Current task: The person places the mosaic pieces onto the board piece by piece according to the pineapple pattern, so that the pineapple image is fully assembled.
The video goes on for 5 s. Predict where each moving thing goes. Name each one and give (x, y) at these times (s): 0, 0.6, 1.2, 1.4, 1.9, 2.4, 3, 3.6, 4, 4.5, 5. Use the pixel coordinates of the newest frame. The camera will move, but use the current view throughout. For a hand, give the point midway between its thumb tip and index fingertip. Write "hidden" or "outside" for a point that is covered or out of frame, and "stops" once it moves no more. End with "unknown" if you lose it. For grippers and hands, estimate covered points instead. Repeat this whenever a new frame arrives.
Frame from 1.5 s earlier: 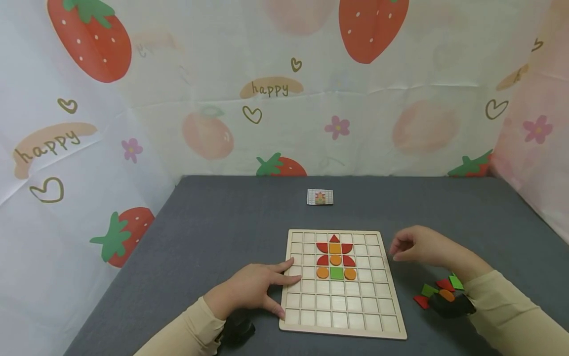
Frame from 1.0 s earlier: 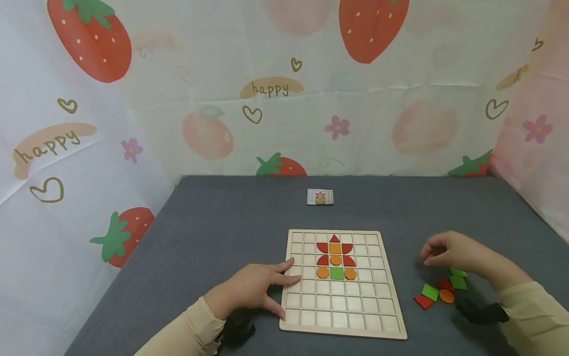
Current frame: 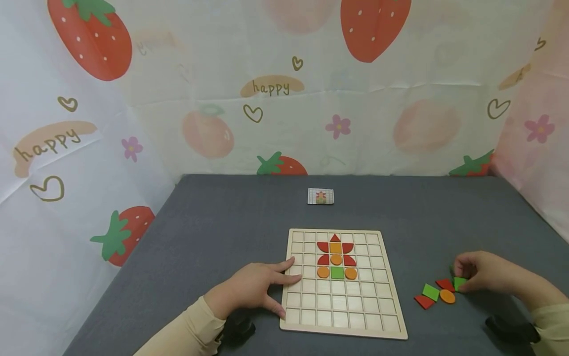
green square tile: (460, 284) (432, 262) (373, 262) (361, 265) (334, 277) (324, 283) stops
right hand: (442, 276) (416, 257) (364, 253) (353, 257) (329, 266) (319, 271) (321, 273) (339, 257) (364, 250) (400, 256) (425, 278)

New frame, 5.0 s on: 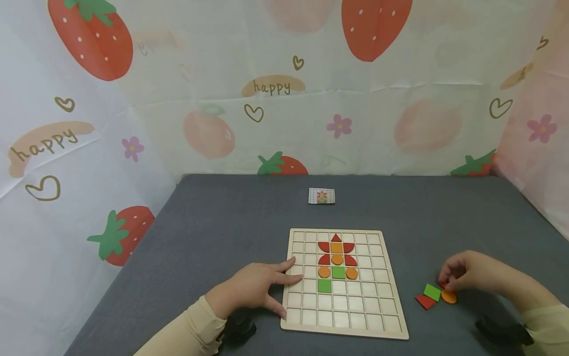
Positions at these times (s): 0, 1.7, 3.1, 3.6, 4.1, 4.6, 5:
orange round tile: (449, 297) (413, 265) (340, 283) stops
right hand: (427, 279) (397, 259) (333, 271) (333, 275) (333, 276) (345, 262) (370, 258)

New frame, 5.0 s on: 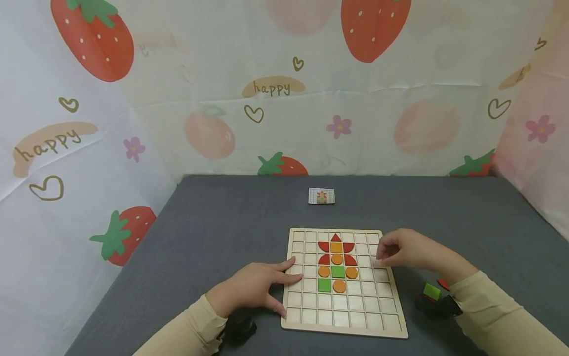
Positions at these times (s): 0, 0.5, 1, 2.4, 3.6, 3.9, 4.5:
green square tile: (432, 291) (432, 291) (431, 291) (408, 272) (356, 278) (355, 282) (354, 287)
right hand: (370, 258) (406, 271) (415, 281) (396, 265) (350, 267) (348, 270) (348, 274)

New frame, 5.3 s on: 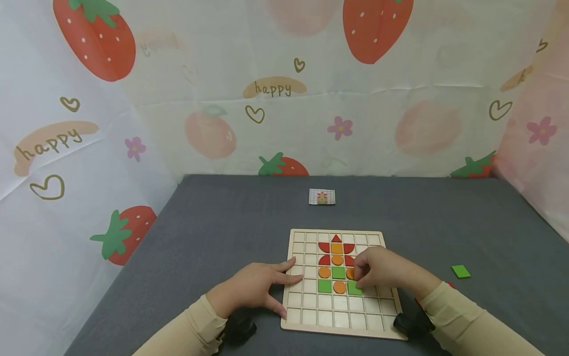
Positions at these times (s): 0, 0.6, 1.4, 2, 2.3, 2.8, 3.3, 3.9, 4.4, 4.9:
red quarter-circle tile: (423, 302) (423, 302) (423, 302) (424, 301) (417, 285) (391, 271) (352, 275) (328, 294) (325, 300) (325, 301)
right hand: (350, 277) (365, 269) (408, 289) (411, 294) (405, 283) (379, 270) (345, 270) (323, 283) (320, 292) (322, 292)

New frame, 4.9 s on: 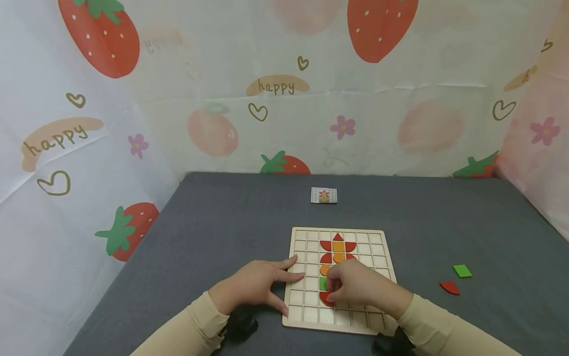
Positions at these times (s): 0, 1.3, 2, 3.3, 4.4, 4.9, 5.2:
green square tile: (462, 271) (462, 271) hidden (461, 269) (438, 254) (393, 257) (372, 263)
right hand: (323, 289) (331, 282) (372, 256) (442, 264) (423, 253) (383, 252) (365, 258)

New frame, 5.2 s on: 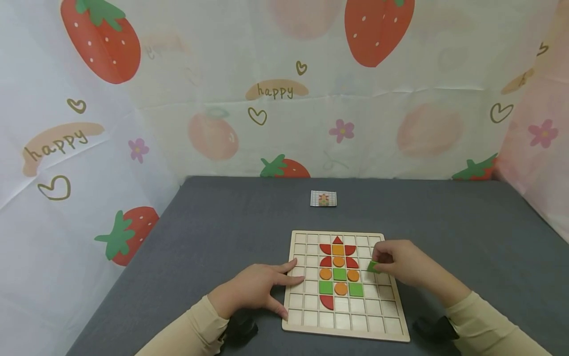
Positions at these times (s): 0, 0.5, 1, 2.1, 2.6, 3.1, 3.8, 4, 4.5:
green square tile: (372, 266) (348, 286) (341, 300) stops
right hand: (365, 261) (342, 279) (332, 288) (334, 292) (347, 277) (380, 265) (428, 272) (432, 276) (437, 284)

